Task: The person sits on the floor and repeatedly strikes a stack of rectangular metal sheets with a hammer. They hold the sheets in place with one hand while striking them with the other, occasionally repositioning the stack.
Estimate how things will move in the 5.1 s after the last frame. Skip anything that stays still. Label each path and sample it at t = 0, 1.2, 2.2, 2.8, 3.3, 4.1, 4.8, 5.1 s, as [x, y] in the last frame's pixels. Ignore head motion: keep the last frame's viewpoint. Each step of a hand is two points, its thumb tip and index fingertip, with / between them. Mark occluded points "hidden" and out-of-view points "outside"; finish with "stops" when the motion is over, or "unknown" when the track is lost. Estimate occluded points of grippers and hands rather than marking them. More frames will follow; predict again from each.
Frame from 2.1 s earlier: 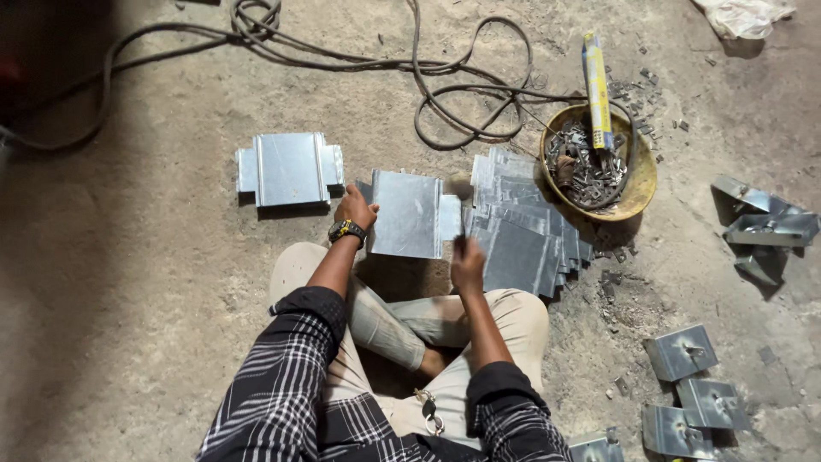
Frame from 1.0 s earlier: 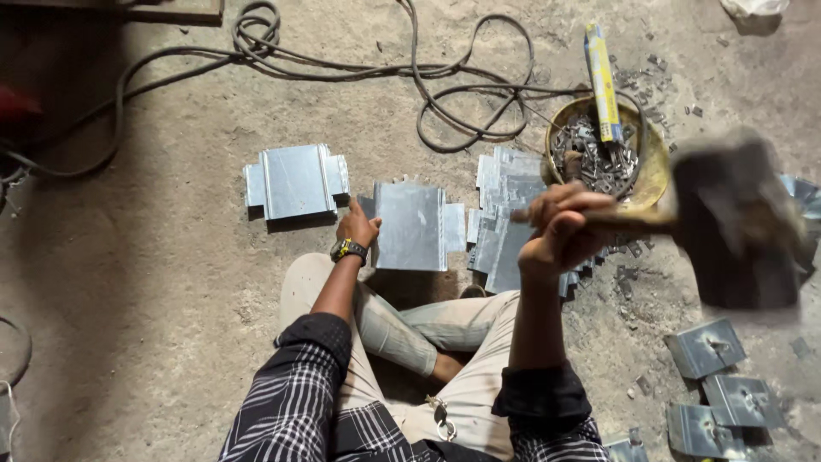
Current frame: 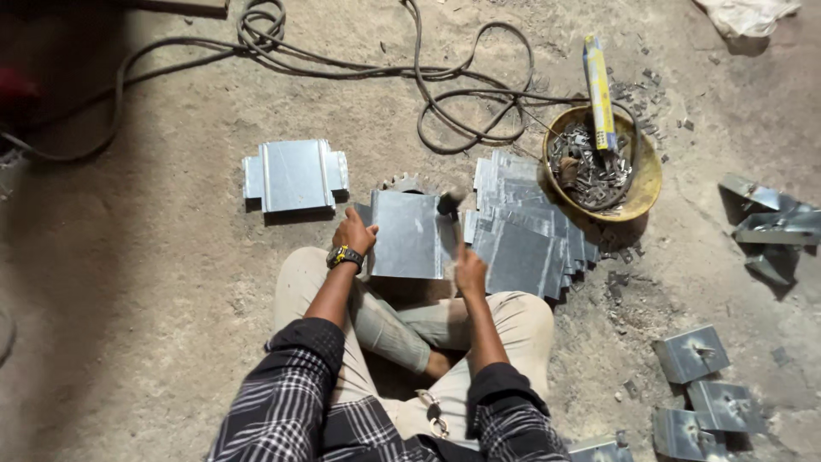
hammer with wooden handle: [454, 219] [560, 216] [496, 188] [495, 203] [470, 213] [460, 214] [488, 207] [460, 209]
right hand: [459, 235]/[466, 248] [504, 223]/[496, 224] [482, 233]/[479, 247] [485, 236]/[480, 247] [475, 244]/[471, 246] [468, 247]/[469, 258] [480, 243]/[475, 248] [468, 241]/[462, 260]

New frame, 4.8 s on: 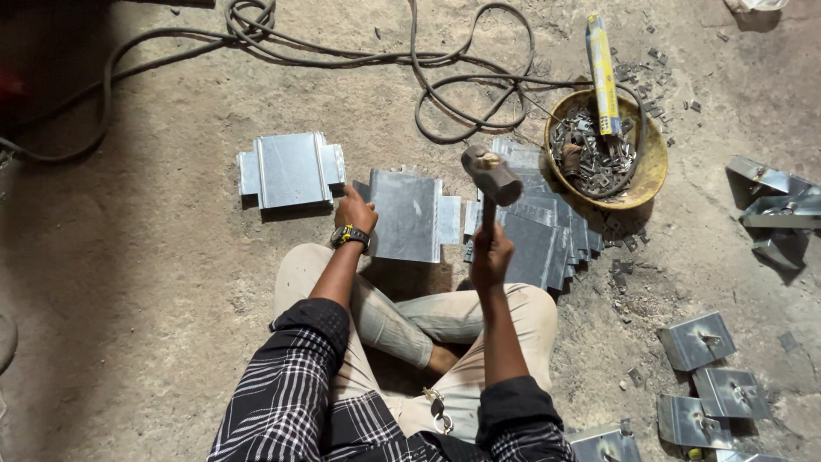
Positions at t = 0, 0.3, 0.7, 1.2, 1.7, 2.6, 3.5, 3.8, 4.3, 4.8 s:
hammer with wooden handle: [490, 198] [462, 199] [454, 206] [455, 208] [461, 211] [488, 195] [450, 206] [469, 184] [496, 187] [474, 201]
galvanized metal sheet with side tabs: [405, 216] [405, 218] [404, 214] [404, 214] [406, 213] [406, 208] [403, 198] stops
left hand: [370, 206]/[351, 197] [370, 205]/[348, 194] [371, 204]/[350, 195] [371, 203]/[351, 194] [372, 201]/[353, 192] [373, 199]/[353, 190] [370, 189]/[349, 181] stops
right hand: [481, 235]/[476, 240] [470, 231]/[464, 250] [459, 232]/[459, 244] [464, 233]/[463, 243] [466, 237]/[464, 248] [488, 234]/[479, 249] [463, 231]/[464, 242] [478, 227]/[474, 235] [496, 232]/[483, 237] [483, 237]/[483, 251]

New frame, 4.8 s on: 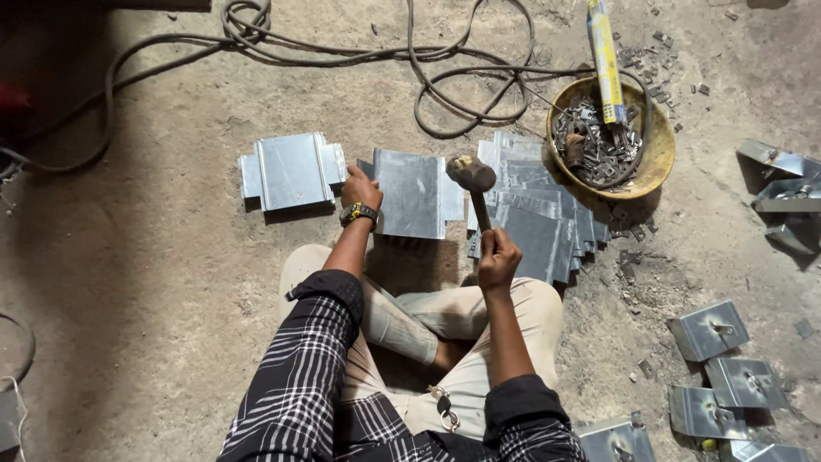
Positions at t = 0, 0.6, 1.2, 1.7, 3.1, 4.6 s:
hammer with wooden handle: [477, 196] [461, 202] [452, 209] [454, 208] [456, 207] [479, 214]
galvanized metal sheet with side tabs: [409, 194] [411, 188] [403, 178] [404, 172] [402, 168] [403, 176]
left hand: [375, 184]/[354, 175] [377, 180]/[357, 173] [372, 172]/[351, 165] [374, 168]/[353, 162] [369, 165]/[349, 158] [369, 173]/[349, 169]
right hand: [488, 233]/[488, 247] [482, 232]/[478, 247] [474, 234]/[471, 241] [476, 237]/[472, 243] [477, 238]/[473, 247] [481, 259]/[477, 260]

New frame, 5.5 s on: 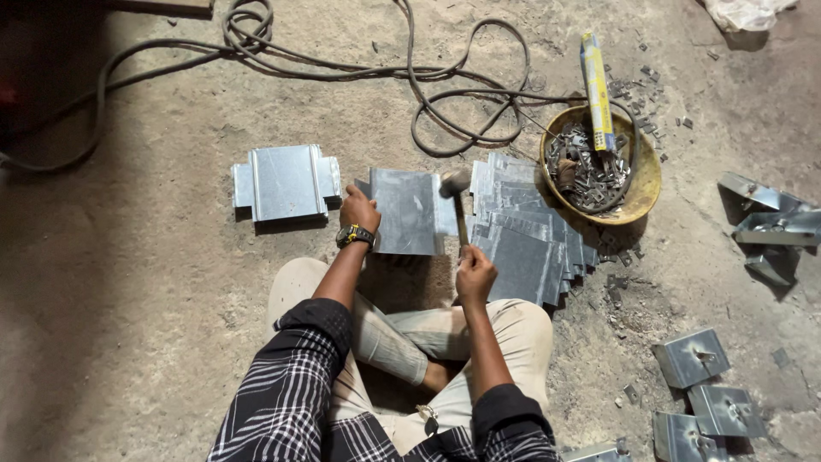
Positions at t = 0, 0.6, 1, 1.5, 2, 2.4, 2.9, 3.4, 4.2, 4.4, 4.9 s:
hammer with wooden handle: [458, 207] [474, 210] [465, 211] [471, 195] [467, 209] [479, 216] [504, 219] [474, 224] [459, 230] [461, 228] [494, 183]
galvanized metal sheet with side tabs: [405, 212] [405, 220] [404, 216] [404, 237] [404, 246] [396, 228] [405, 222] [403, 220] [405, 225] stops
left hand: [373, 200]/[354, 193] [372, 208]/[354, 201] [373, 206]/[354, 199] [369, 228]/[349, 221] [369, 236]/[349, 231] [356, 220]/[345, 218] [366, 246]/[371, 236] [379, 224]/[345, 223] [406, 240]/[390, 191] [414, 261]/[411, 201] [409, 265]/[411, 204]
right hand: [467, 250]/[464, 248] [477, 260]/[471, 260] [473, 261]/[470, 261] [478, 247]/[475, 240] [475, 253]/[469, 251] [491, 257]/[487, 256] [498, 257]/[495, 262] [478, 261]/[480, 260] [463, 266]/[465, 264] [468, 262]/[469, 260] [488, 235]/[500, 215]

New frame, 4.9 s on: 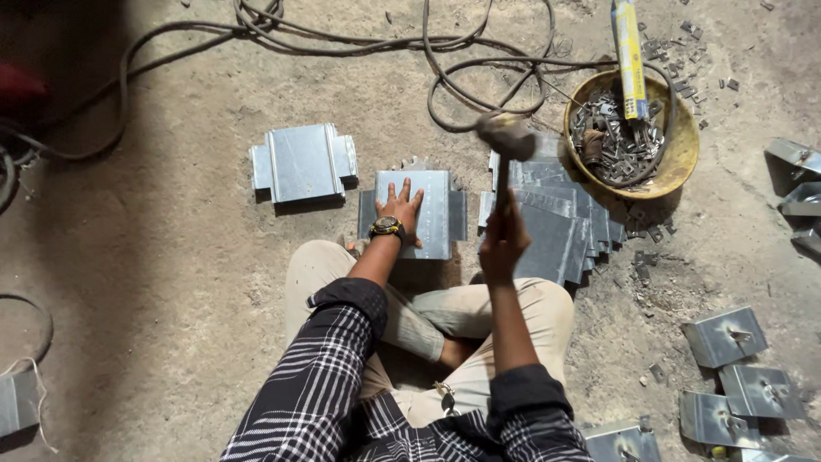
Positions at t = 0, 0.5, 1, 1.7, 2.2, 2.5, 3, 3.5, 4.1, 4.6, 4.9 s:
hammer with wooden handle: [504, 163] [535, 163] [451, 183] [492, 167] [468, 201] [511, 169] [501, 166] [477, 190] [496, 192] [486, 199] [477, 207]
galvanized metal sheet with side tabs: [413, 214] [411, 203] [410, 200] [411, 185] [412, 192] [412, 191] [410, 183] stops
left hand: [419, 249]/[421, 187] [423, 237]/[413, 180] [419, 231]/[415, 174] [419, 224]/[418, 173] [427, 231]/[418, 178] [426, 230]/[419, 178] [426, 227]/[419, 176] [427, 223]/[419, 173] [427, 221]/[417, 172] stops
right hand: [498, 217]/[511, 196] [516, 232]/[538, 207] [465, 238]/[471, 209] [491, 233]/[496, 214] [468, 234]/[474, 207] [503, 222]/[516, 201] [504, 227]/[510, 210] [490, 238]/[492, 218] [493, 244]/[497, 224] [492, 254]/[493, 228] [490, 252]/[491, 236]

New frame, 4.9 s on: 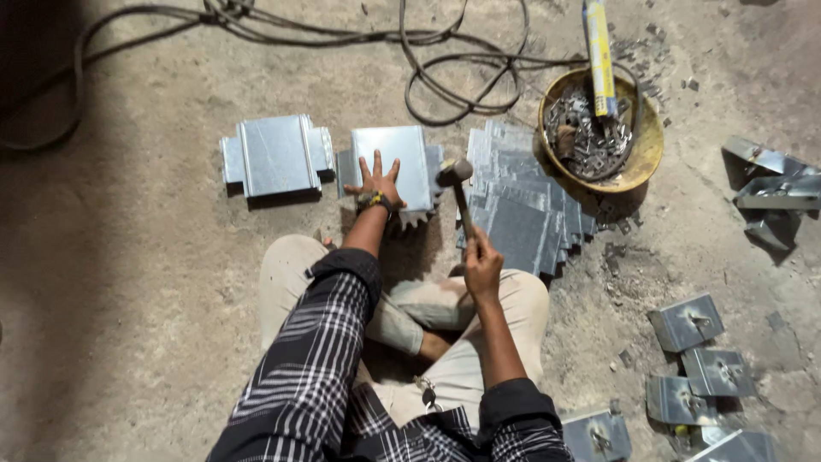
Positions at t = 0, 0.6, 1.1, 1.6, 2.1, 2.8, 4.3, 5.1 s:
hammer with wooden handle: [459, 195] [469, 199] [445, 210] [475, 168] [460, 158] [459, 162] [449, 189] [446, 179]
galvanized metal sheet with side tabs: [390, 169] [387, 163] [385, 164] [391, 208] [389, 207] [389, 207] [393, 206] [391, 199]
left hand: [407, 203]/[396, 155] [409, 200]/[394, 153] [409, 202]/[394, 155] [402, 253]/[399, 199] [401, 254]/[398, 199] [402, 251]/[398, 197] [403, 248]/[400, 193] [403, 244]/[399, 191]
right hand: [472, 239]/[473, 224] [473, 243]/[474, 226] [464, 247]/[464, 235] [480, 222]/[482, 203] [470, 209]/[469, 194] [466, 210]/[467, 190] [458, 226]/[459, 208] [463, 231]/[462, 215]

